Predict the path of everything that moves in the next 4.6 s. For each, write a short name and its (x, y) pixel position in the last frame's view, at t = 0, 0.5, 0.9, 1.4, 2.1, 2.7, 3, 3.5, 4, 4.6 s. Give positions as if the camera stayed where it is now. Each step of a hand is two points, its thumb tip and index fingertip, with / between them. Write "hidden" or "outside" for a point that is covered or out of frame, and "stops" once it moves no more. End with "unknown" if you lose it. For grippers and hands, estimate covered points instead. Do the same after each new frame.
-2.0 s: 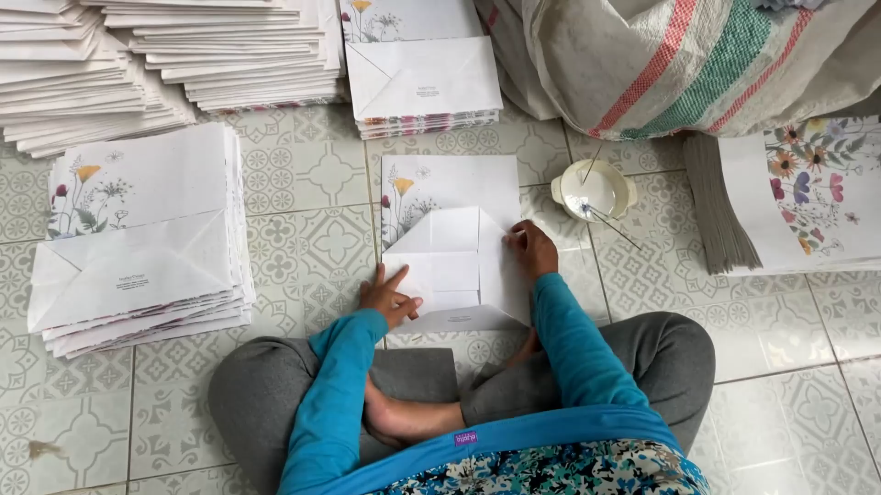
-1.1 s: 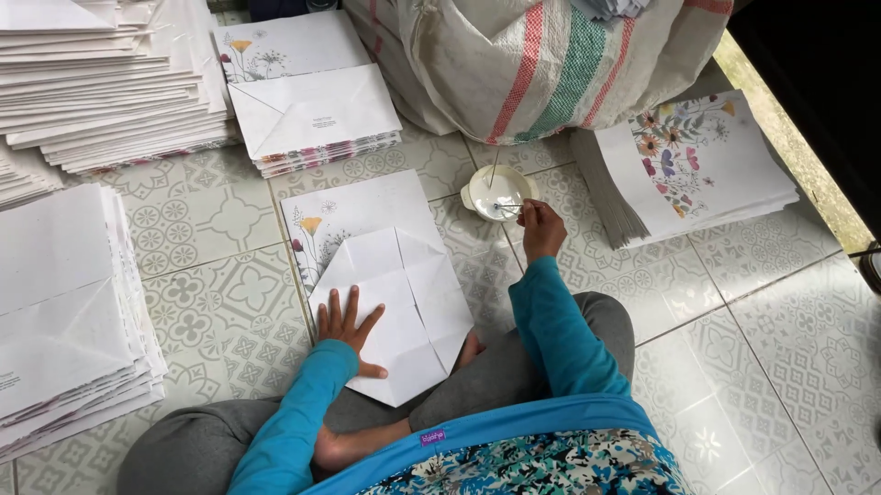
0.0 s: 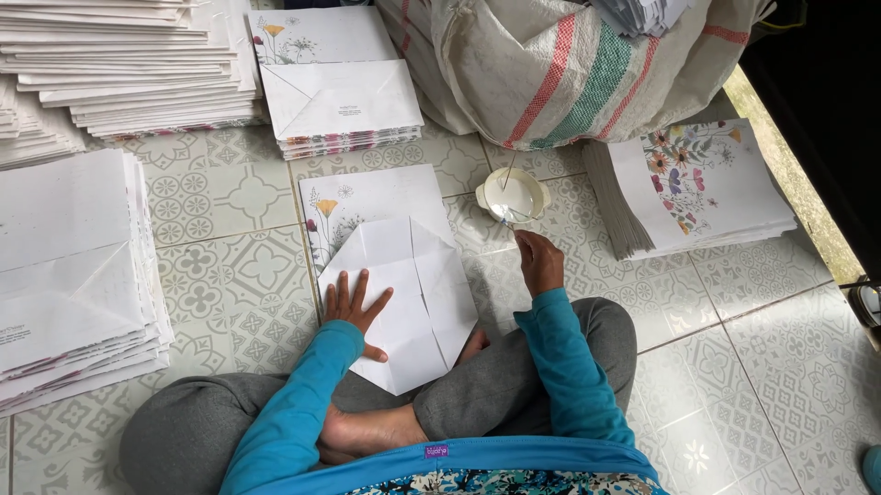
thin glue brush with blue tip: (518, 232) (516, 235) (517, 238) (360, 252) (342, 276) (378, 217) (431, 218) (444, 231) (422, 207) (459, 236)
left hand: (385, 360)/(389, 288) (384, 358)/(389, 287) (388, 342)/(384, 278) (369, 345)/(386, 277) (374, 321)/(380, 281) (372, 338)/(385, 276) (365, 342)/(382, 276) (376, 344)/(383, 276) (385, 342)/(384, 275) (386, 344)/(384, 277)
right hand: (521, 237)/(518, 231) (522, 239)/(519, 229) (517, 236)/(514, 228) (370, 257)/(366, 250) (351, 278)/(340, 275) (395, 221)/(388, 216) (442, 217)/(440, 215) (450, 229)/(446, 228) (423, 205)/(420, 206) (466, 234)/(463, 233)

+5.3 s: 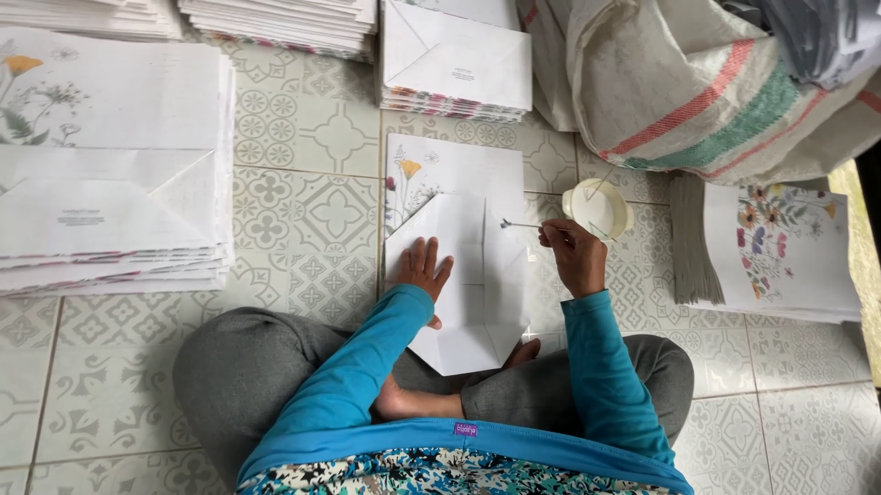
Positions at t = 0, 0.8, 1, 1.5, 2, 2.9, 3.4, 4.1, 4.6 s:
white floral paper bag: (456, 234) (454, 233) (453, 233) (456, 234) (454, 234) (456, 228) (459, 229) (475, 241) (489, 246)
thin glue brush with blue tip: (533, 226) (428, 239) (442, 218) (453, 211) (424, 235) (527, 269) (537, 283) (541, 286) (546, 288)
left hand: (416, 321)/(451, 257) (435, 299)/(453, 260) (421, 304)/(454, 257) (420, 306)/(454, 257) (429, 300)/(449, 261) (435, 306)/(439, 249) (427, 299)/(388, 231) (420, 300)/(410, 224) (420, 272)/(427, 228)
right hand: (550, 230)/(543, 227) (437, 240)/(429, 236) (453, 218)/(445, 213) (460, 212)/(451, 206) (434, 238)/(424, 233) (551, 276)/(545, 269) (559, 291)/(553, 285) (562, 296)/(556, 288) (565, 297)/(560, 290)

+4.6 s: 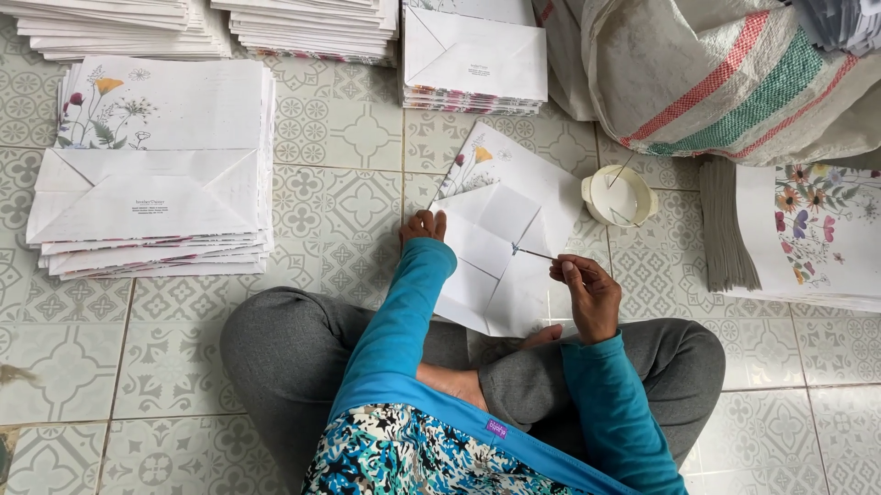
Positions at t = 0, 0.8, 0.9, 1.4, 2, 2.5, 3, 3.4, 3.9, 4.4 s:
thin glue brush with blue tip: (546, 257) (551, 265) (551, 265) (524, 261) (445, 280) (435, 277) (446, 308) (426, 293) (451, 334) (446, 332)
left hand: (435, 255)/(439, 213) (433, 253)/(433, 212) (434, 252)/(433, 212) (417, 281)/(417, 250) (403, 275)/(414, 257) (399, 276)/(411, 261) stops
right hand: (565, 265)/(560, 258) (569, 273)/(565, 266) (569, 272)/(564, 265) (553, 266)/(546, 260) (457, 277)/(452, 276) (445, 275)/(439, 272) (458, 310)/(450, 308) (437, 301)/(427, 297) (465, 338)/(455, 337) (459, 339)/(449, 338)

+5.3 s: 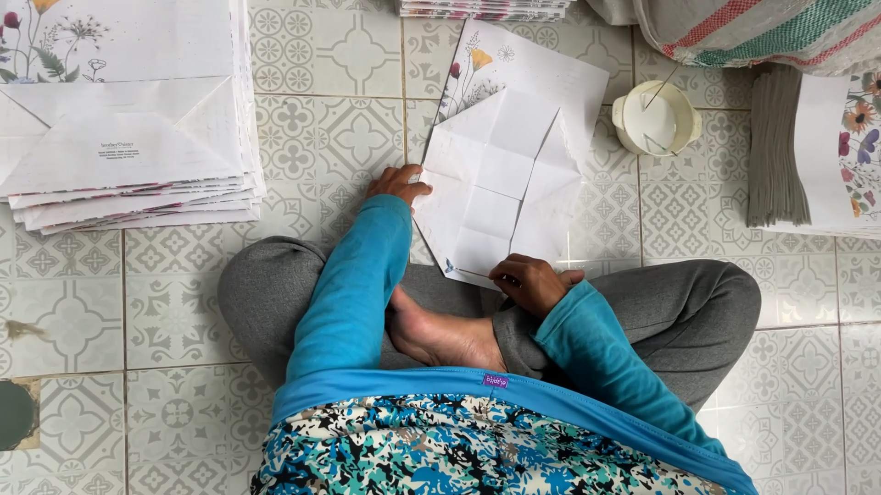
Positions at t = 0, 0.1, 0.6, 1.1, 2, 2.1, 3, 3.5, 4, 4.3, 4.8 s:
thin glue brush with blue tip: (478, 275) (476, 276) (479, 274) (511, 277) (492, 271) (492, 271) (532, 267) (534, 267) (551, 259) (538, 263) (561, 253)
right hand: (498, 281)/(495, 277) (497, 283)/(495, 281) (500, 279)/(495, 277) (530, 278)/(525, 276) (504, 265)/(499, 269) (505, 267)/(500, 270) (550, 259)/(545, 260) (550, 260)/(546, 264) (574, 255)/(566, 257) (552, 258)/(548, 262) (581, 246)/(574, 251)

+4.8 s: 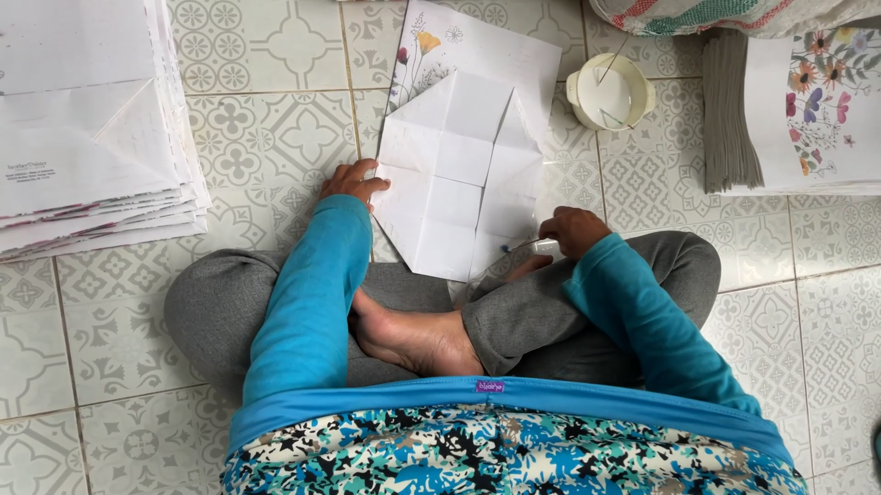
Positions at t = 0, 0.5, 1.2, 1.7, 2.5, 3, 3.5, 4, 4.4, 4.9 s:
white floral paper bag: (467, 121) (469, 121) (467, 120) (457, 134) (450, 138) (459, 150) (455, 151) (435, 132) (437, 116) (435, 110)
thin glue brush with blue tip: (530, 241) (536, 238) (542, 232) (634, 116) (621, 135) stops
left hand: (366, 207)/(379, 191) (369, 206)/(382, 189) (368, 206)/(381, 190) (369, 201)/(382, 181) (366, 166)/(359, 153) (385, 167)/(403, 110) (407, 167)/(408, 147) (412, 166)/(417, 137) (398, 189)/(406, 130) (398, 185)/(405, 152)
right hand: (549, 233)/(543, 238) (556, 229)/(550, 233) (562, 225)/(556, 224) (651, 140)/(646, 127) (585, 142)/(592, 116) (529, 191)/(516, 140) (500, 210)/(476, 186) (489, 248)/(453, 203) (471, 193)/(463, 146) (435, 177)/(442, 135)

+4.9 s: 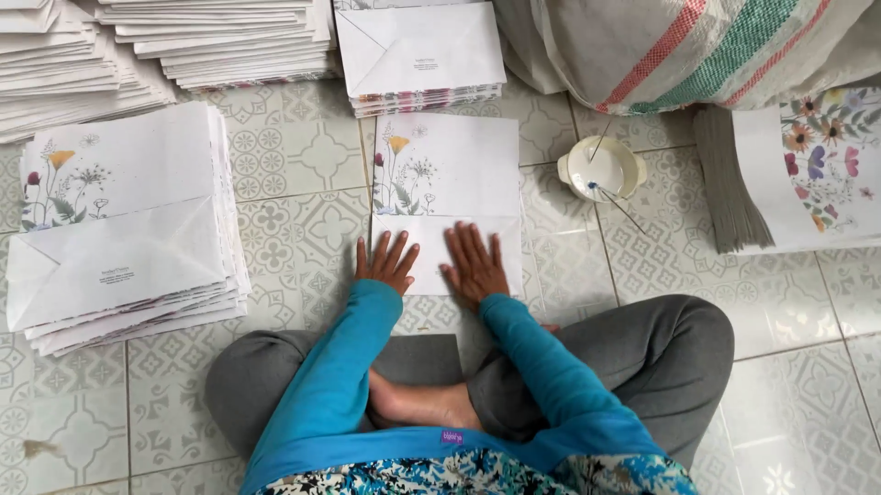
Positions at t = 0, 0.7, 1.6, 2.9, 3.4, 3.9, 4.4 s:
white floral paper bag: (446, 205) (459, 206) outside (416, 22) stops
white floral paper bag: (114, 214) (114, 214) (114, 214) (136, 251) (224, 250) (463, 218) (457, 221)
left hand: (412, 276)/(417, 247) (408, 272)/(372, 239) (329, 74)/(281, 24) (110, 369)/(100, 367) (63, 381)/(42, 398) (418, 281)/(402, 274) (430, 308)/(436, 259)
right hand: (443, 267)/(447, 230) (494, 268)/(548, 234) (505, 37)/(509, 4) (190, 273)/(197, 234) (241, 246)/(240, 230) (508, 252)/(503, 229) (512, 222)/(509, 215)

